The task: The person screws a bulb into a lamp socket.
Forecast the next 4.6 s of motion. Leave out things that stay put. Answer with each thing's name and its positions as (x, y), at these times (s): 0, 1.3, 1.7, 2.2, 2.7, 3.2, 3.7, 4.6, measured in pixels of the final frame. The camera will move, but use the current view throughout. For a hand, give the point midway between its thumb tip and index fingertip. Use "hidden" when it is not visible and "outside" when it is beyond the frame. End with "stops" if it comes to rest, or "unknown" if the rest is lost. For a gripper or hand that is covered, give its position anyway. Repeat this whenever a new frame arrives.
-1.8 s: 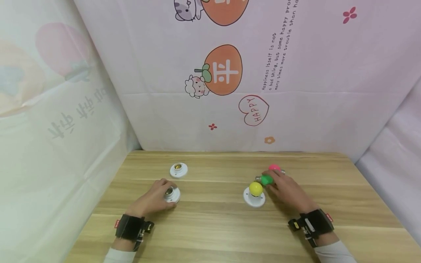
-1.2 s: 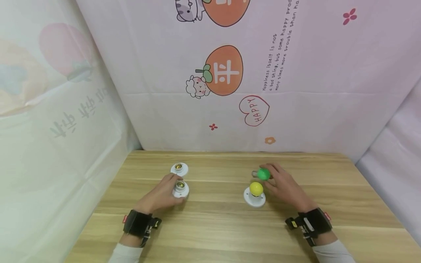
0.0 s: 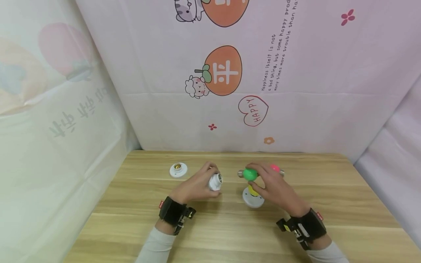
green light bulb: (249, 174) (240, 181) stops
white lamp socket: (215, 182) (225, 185) stops
left hand: (224, 186) (235, 189) stops
right hand: (252, 176) (244, 182) stops

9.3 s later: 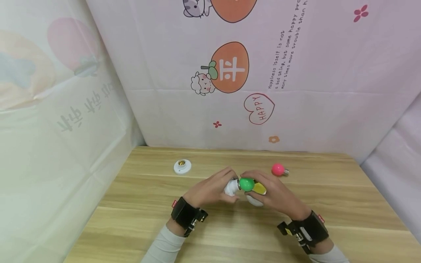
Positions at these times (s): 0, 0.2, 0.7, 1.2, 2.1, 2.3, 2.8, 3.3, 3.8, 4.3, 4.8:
green light bulb: (246, 184) (246, 184) (248, 185) (249, 186) (246, 182) (244, 183) (240, 186) stops
white lamp socket: (232, 188) (232, 188) (233, 188) (234, 189) (232, 188) (233, 189) (233, 193) (234, 196) stops
left hand: (242, 191) (241, 192) (242, 192) (244, 192) (244, 193) (244, 192) (241, 191) (238, 188) (239, 187) (239, 187) (237, 183)
right hand: (249, 186) (249, 186) (249, 186) (250, 188) (248, 184) (246, 184) (242, 187) stops

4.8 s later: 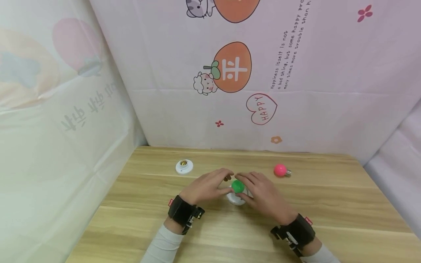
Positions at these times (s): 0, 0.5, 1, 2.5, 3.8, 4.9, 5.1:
pink light bulb: (281, 171) (281, 171) (281, 171) (279, 171) (278, 170) (264, 168) (262, 169)
white lamp socket: (184, 166) (184, 166) (184, 166) (187, 164) (195, 170) (230, 175) (234, 176)
left hand: (238, 183) (225, 172) (206, 161) (193, 165) (200, 171) (236, 180) (239, 180)
right hand: (240, 186) (257, 175) (273, 165) (281, 171) (279, 169) (264, 170) (262, 171)

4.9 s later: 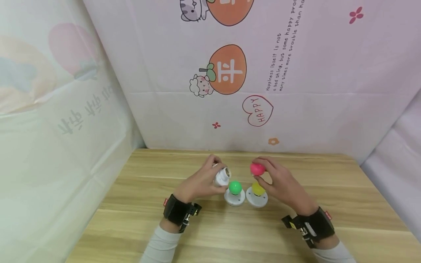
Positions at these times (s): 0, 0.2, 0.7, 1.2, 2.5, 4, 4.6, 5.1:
pink light bulb: (257, 169) (254, 170) (249, 174) (246, 175) (246, 176) stops
white lamp socket: (222, 176) (225, 177) (229, 180) (231, 181) stops
left hand: (231, 181) (234, 181) (238, 183) (240, 185) stops
right hand: (259, 171) (257, 172) (251, 176) (249, 178) (248, 180) stops

